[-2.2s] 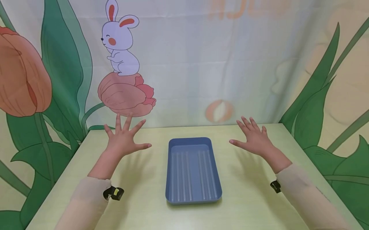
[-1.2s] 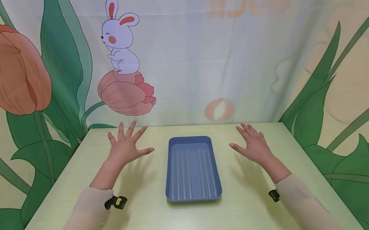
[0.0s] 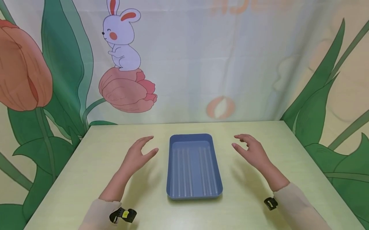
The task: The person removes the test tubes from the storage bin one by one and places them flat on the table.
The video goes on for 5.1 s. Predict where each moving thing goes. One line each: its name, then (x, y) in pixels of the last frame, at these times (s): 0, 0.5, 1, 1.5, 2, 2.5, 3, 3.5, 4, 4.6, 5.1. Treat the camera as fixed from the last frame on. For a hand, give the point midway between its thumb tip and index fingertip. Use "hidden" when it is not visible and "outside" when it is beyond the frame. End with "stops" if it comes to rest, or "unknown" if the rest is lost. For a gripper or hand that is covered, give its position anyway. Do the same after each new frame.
left hand: (154, 139) (157, 147) (159, 155) (161, 156) (163, 157) (165, 160) stops
right hand: (225, 138) (223, 140) (218, 143) (212, 145) (206, 146) (201, 145) (199, 148) (197, 150) (195, 150) (194, 150) (191, 151)

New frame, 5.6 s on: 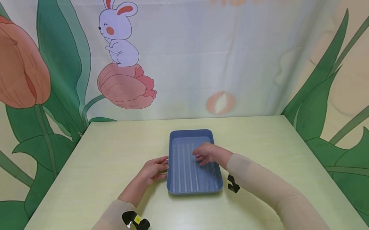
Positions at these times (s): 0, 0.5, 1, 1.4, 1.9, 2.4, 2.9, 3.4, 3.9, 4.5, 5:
clear test tube: (201, 167) (197, 167) (196, 167) (196, 167) (196, 165) (198, 161) (199, 157) (205, 155) (217, 150) (225, 149) (226, 152)
right hand: (189, 149) (188, 150) (188, 150) (188, 150) (190, 148) (191, 144) (192, 141) (197, 138) (207, 134) (214, 133) (215, 137)

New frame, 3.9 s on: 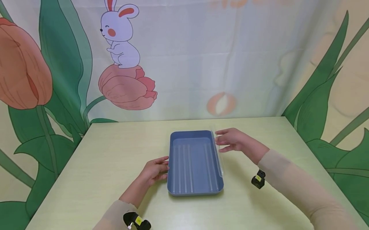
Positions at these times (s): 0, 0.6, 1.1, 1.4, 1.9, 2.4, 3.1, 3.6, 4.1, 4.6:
clear test tube: (217, 151) (226, 150) (227, 153) (227, 157) (225, 162) (224, 163) stops
right hand: (208, 135) (214, 134) (216, 138) (216, 141) (213, 145) (215, 147) (214, 148) (213, 148) (214, 148) (216, 144)

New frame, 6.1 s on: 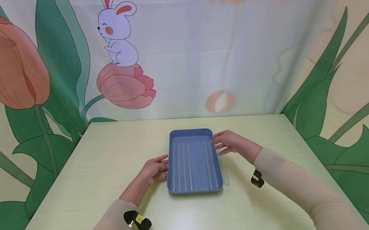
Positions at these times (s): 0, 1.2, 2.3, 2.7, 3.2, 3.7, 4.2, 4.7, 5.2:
clear test tube: (209, 165) (209, 165) (206, 166) (203, 166) (201, 167) (201, 166) (201, 163) (206, 156) (215, 151)
right hand: (204, 137) (198, 145) (195, 148) (193, 150) (191, 151) (190, 151) (192, 147) (197, 140) (205, 135)

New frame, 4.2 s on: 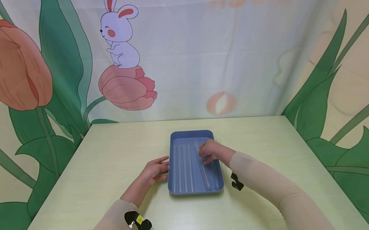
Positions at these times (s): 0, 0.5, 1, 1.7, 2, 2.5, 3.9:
clear test tube: (202, 165) (207, 158) (216, 152) (231, 150) (238, 151) (237, 155) (230, 164)
right hand: (193, 149) (198, 141) (206, 136) (219, 133) (225, 135) (223, 138) (218, 147)

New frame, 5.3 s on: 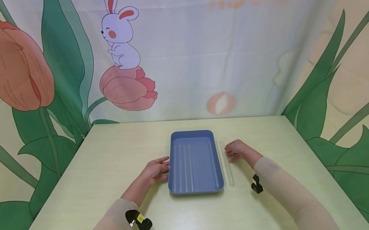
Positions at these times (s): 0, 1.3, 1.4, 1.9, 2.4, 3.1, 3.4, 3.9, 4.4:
right hand: (216, 146) (216, 135) (215, 134) (210, 134) (203, 137) (201, 139) (200, 140) (198, 144) (195, 148)

